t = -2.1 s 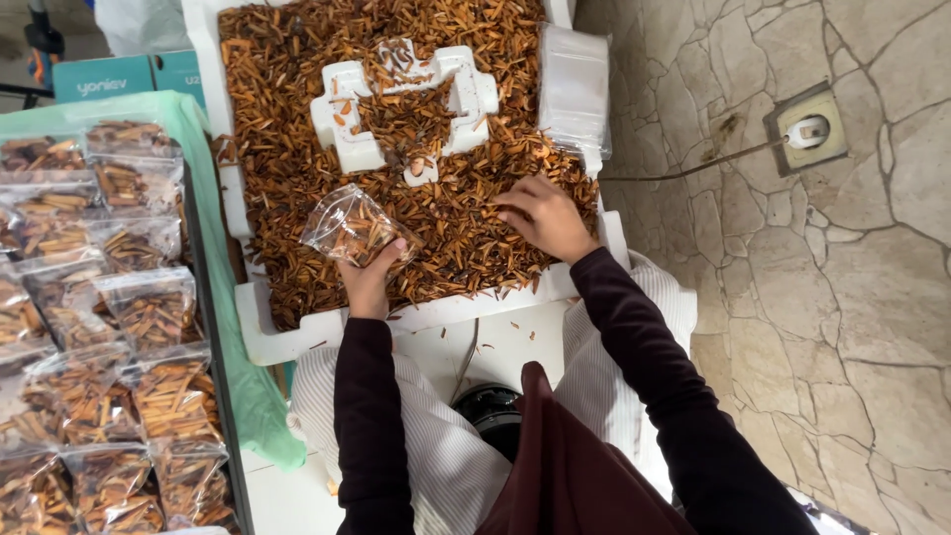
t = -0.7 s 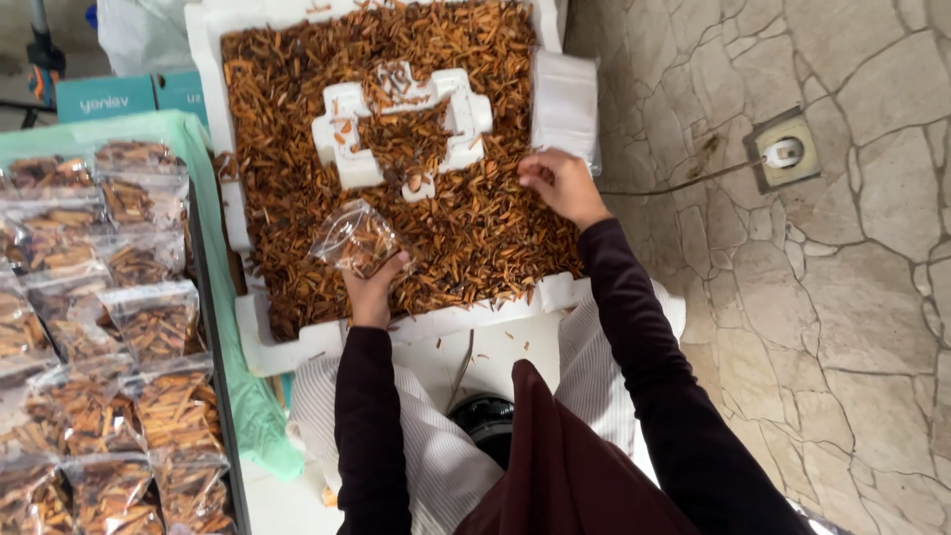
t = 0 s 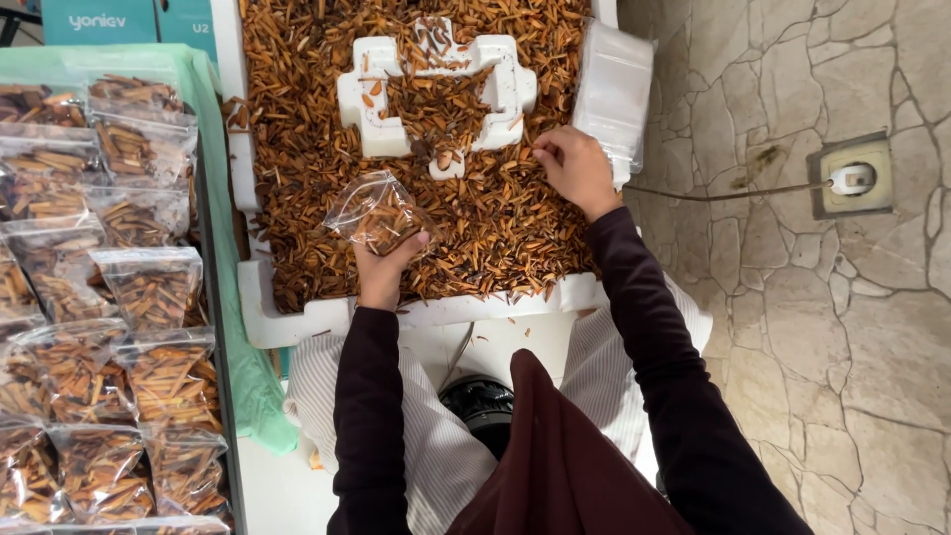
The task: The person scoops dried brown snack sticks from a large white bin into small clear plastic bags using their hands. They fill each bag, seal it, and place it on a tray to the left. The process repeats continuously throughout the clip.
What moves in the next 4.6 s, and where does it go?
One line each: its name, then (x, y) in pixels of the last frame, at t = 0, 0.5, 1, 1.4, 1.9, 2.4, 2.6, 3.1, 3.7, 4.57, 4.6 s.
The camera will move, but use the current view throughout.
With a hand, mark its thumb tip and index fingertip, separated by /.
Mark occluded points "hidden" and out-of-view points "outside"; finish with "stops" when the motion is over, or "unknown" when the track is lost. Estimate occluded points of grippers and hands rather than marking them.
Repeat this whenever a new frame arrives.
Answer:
small clear plastic bag of snack sticks: (380, 215) (446, 242) (462, 260) (425, 233) (475, 262) (568, 229) (546, 234) (532, 243) stops
left hand: (433, 234)/(391, 205) (464, 269)/(455, 230) (474, 275)/(470, 243) (453, 259)/(440, 224) (487, 287)/(462, 232) (351, 187)/(352, 176) (377, 184)/(375, 175) (377, 183)/(373, 184) (369, 170)/(364, 166) (500, 233)/(501, 231) (500, 232)/(501, 230)
right hand: (536, 152)/(538, 147) (493, 206)/(476, 205) (485, 242)/(459, 239) (524, 203)/(512, 190) (509, 237)/(502, 238) (583, 204)/(584, 204) (564, 208)/(559, 206) (546, 219)/(542, 220) (543, 221)/(540, 225) (541, 226)/(525, 222) (541, 227)/(524, 222)

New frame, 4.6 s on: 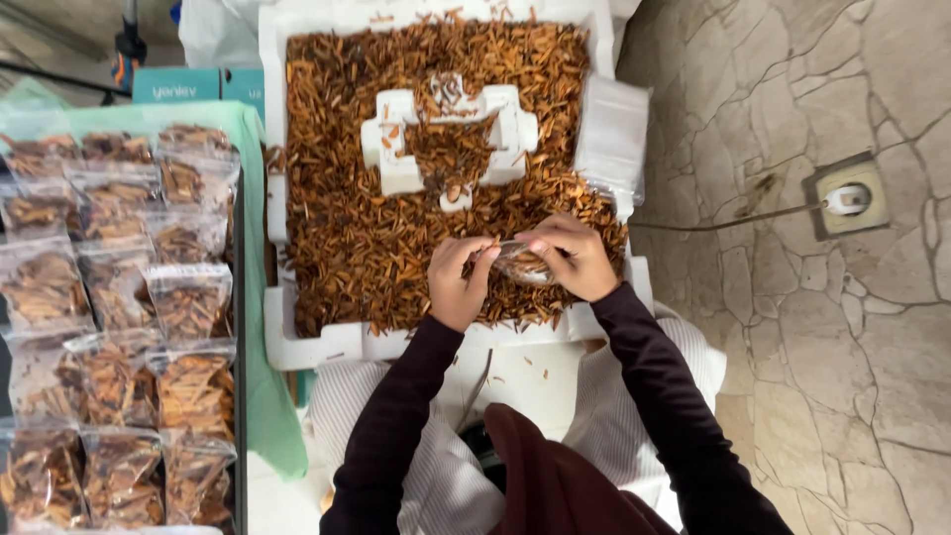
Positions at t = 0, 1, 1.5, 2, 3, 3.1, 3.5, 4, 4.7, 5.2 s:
small clear plastic bag of snack sticks: (522, 262) (517, 279) (514, 256) (458, 267) (296, 254) (296, 254) (309, 253) (304, 254) (382, 247) (406, 248)
pinch of brown snack sticks: hidden hidden hidden hidden hidden hidden hidden hidden (494, 216) (520, 221)
left hand: (494, 248)/(496, 247) (511, 274)/(514, 264) (502, 296)/(472, 239) (479, 255)/(422, 223) (328, 251)/(298, 231) (330, 253)/(296, 230) (341, 255)/(305, 226) (335, 254)/(300, 224) (411, 257)/(387, 227) (432, 254)/(411, 219)
right hand: (532, 242)/(516, 238) (511, 259)/(493, 250) (539, 234)/(524, 224) (499, 274)/(483, 276) (364, 184)/(368, 182) (363, 189)/(364, 184) (362, 193)/(360, 184) (368, 191)/(362, 184) (499, 203)/(490, 210) (534, 226)/(519, 203)

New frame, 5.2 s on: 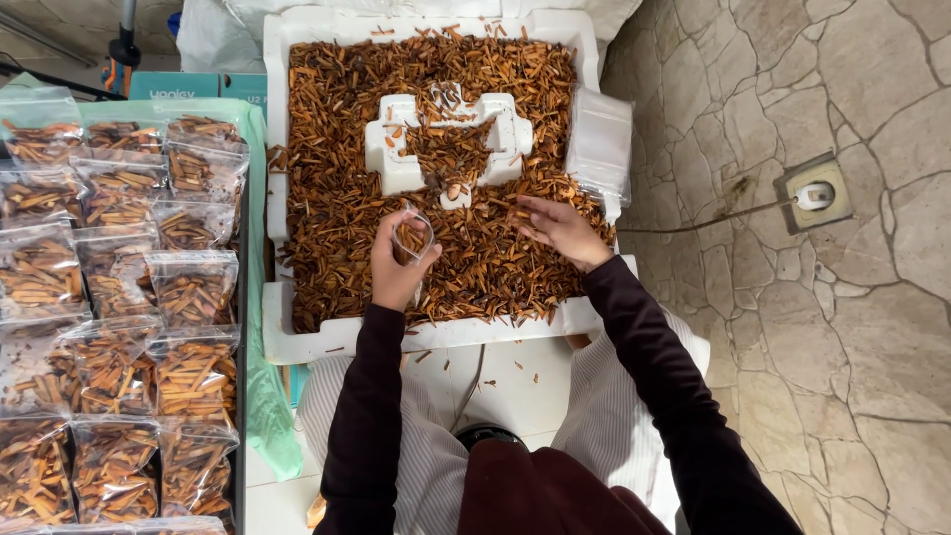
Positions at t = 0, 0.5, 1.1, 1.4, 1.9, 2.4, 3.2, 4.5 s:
small clear plastic bag of snack sticks: (412, 239) (414, 236) (414, 237) (414, 234) (417, 234) (416, 237) (476, 255) (400, 253)
left hand: (437, 245)/(416, 212) (439, 243)/(417, 208) (438, 243)/(416, 207) (440, 240)/(418, 207) (442, 241)/(421, 206) (440, 242)/(420, 208) (502, 268)/(468, 231) (410, 229)/(387, 212)
right hand: (533, 221)/(518, 200) (502, 202)/(501, 198) (521, 175)/(511, 181) (566, 167)/(546, 164) (536, 231)/(526, 227) (528, 230)/(530, 230) (525, 220)/(514, 212) (543, 196)/(540, 184)

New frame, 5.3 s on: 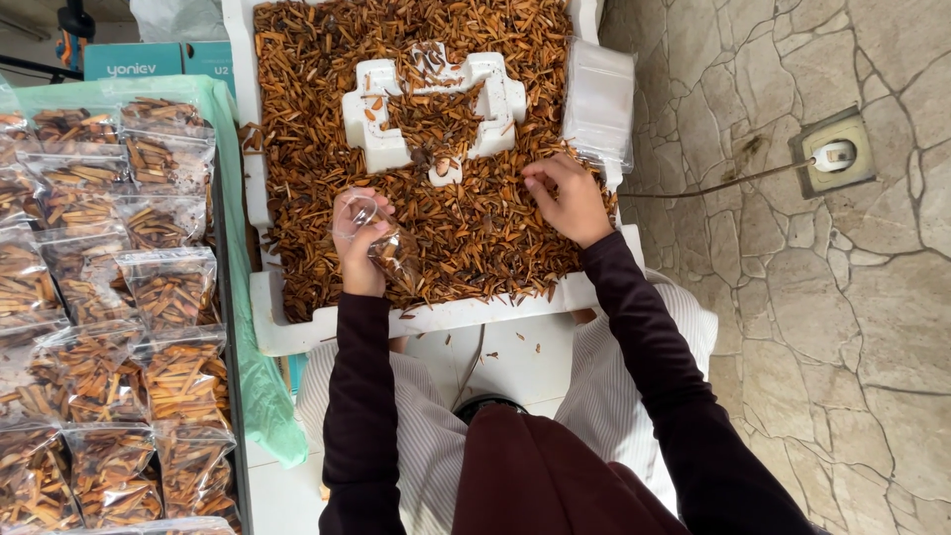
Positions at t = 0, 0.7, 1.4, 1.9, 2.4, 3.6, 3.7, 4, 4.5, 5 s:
small clear plastic bag of snack sticks: (380, 239) (379, 239) (375, 239) (362, 231) (362, 232) (352, 228) (353, 228) (355, 225) (348, 227) (293, 240)
left hand: (388, 221)/(371, 195) (383, 221)/(364, 192) (375, 220)/(357, 191) (363, 216)/(345, 189) (365, 217)/(346, 189) (357, 211)/(337, 184) (357, 211)/(337, 183) (359, 209)/(340, 182) (350, 207)/(326, 183) (283, 214)/(256, 201)
right hand: (530, 178)/(525, 172) (538, 176)/(532, 164) (527, 234)/(525, 219) (529, 191)/(526, 192) (521, 215)/(524, 218) (519, 191)/(516, 186) (523, 183)/(518, 177) (510, 196)/(507, 190) (497, 202)/(486, 207) (400, 245)/(398, 245)

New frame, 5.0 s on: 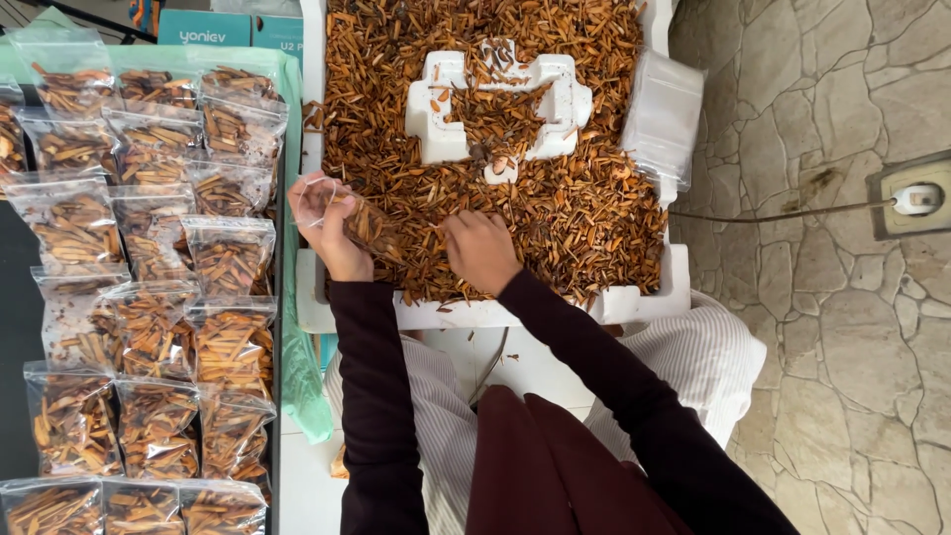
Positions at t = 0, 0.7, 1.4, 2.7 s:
small clear plastic bag of snack sticks: (355, 220) (354, 227) (353, 228) (410, 286)
left hand: (350, 193)/(325, 177) (353, 198)/(327, 183) (354, 202)/(327, 185) (417, 267)/(389, 256)
right hand: (450, 236)/(447, 235) (474, 217)/(476, 220) (576, 197)/(565, 203) (605, 226)/(600, 223)

